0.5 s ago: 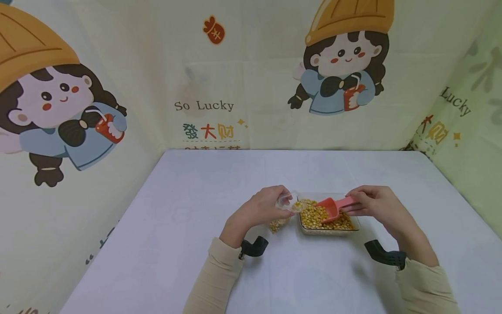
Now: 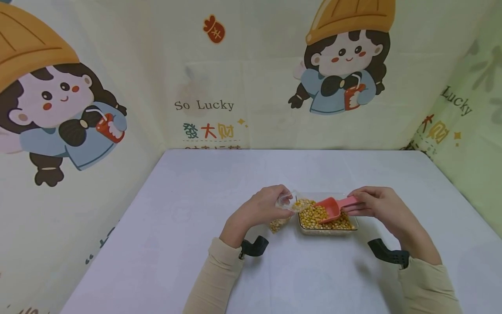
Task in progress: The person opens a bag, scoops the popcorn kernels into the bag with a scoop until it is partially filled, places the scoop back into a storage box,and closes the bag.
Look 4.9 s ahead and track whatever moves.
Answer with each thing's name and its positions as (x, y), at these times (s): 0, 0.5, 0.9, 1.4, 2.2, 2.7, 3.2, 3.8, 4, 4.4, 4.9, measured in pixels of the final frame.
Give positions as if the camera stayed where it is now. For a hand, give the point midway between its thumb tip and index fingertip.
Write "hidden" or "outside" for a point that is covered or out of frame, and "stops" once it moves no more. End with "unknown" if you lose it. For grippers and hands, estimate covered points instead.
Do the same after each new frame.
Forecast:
pink plastic scoop: (333, 208) (334, 208) (335, 207) (337, 207) (341, 201) (337, 194) (326, 194) (321, 195) stops
right hand: (353, 195) (356, 195) (358, 196) (358, 197) (365, 192) (363, 186) (353, 185) (348, 185) (348, 185) (352, 184) (348, 188)

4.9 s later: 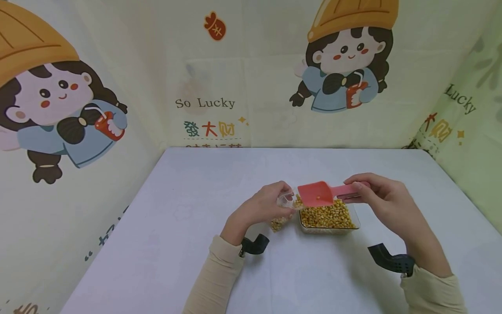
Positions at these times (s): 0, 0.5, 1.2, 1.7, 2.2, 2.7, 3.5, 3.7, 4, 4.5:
pink plastic scoop: (322, 193) (325, 186) (338, 183) (341, 185) (343, 193) (346, 200) (345, 203) (342, 203) (339, 205) (337, 207)
left hand: (294, 205) (290, 202) (291, 212) (284, 209) (287, 209) (291, 208) stops
right hand: (350, 187) (358, 183) (369, 178) (370, 179) (371, 183) (371, 187) (364, 190) (361, 191) (359, 191) (357, 195)

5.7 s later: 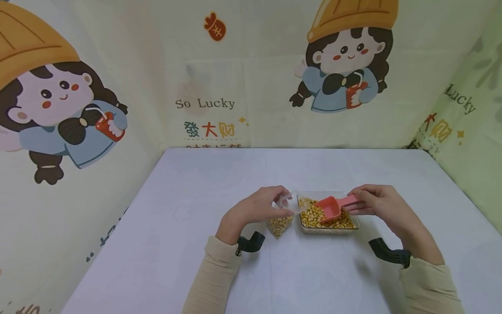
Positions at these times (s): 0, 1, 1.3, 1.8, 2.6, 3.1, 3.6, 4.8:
pink plastic scoop: (334, 208) (330, 207) (330, 207) (330, 207) (333, 207) (333, 206) (336, 204) (330, 193)
right hand: (353, 194) (349, 194) (351, 194) (350, 195) (354, 194) (355, 195) (357, 196) (357, 184)

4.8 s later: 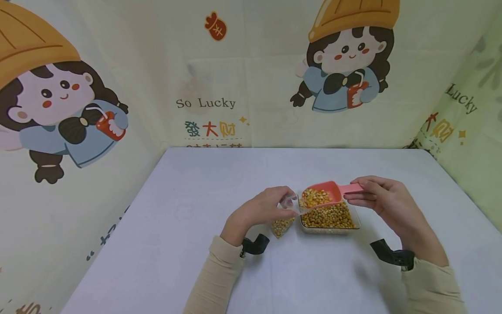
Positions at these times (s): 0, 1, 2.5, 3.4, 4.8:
pink plastic scoop: (330, 193) (323, 193) (350, 197) (353, 202) (345, 209)
right hand: (358, 184) (350, 183) (374, 185) (370, 190) (361, 196)

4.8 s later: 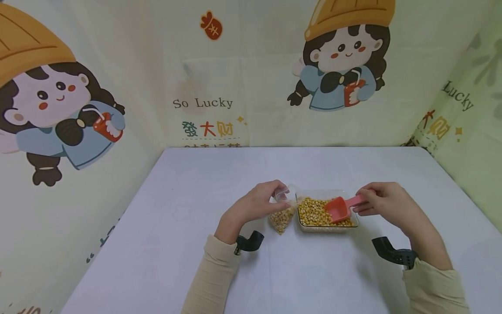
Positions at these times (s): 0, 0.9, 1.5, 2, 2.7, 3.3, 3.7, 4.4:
pink plastic scoop: (343, 208) (339, 207) (335, 206) (332, 205) stops
right hand: (359, 195) (356, 192) (353, 191) (351, 190) (349, 190) (349, 189) (349, 190) (353, 191)

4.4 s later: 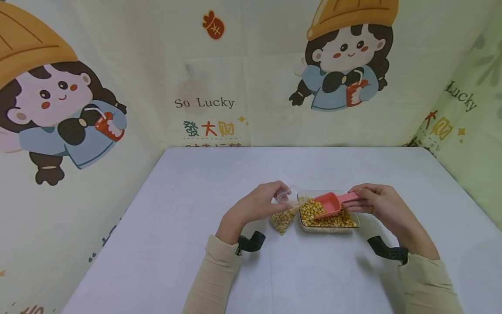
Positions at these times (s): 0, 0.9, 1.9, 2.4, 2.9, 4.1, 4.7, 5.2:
pink plastic scoop: (333, 204) (335, 202) (340, 189) (332, 188) (325, 190) (329, 189) (346, 187) (348, 203)
right hand: (354, 191) (356, 193) (368, 183) (359, 181) (353, 182) (359, 180) (378, 178) (371, 188)

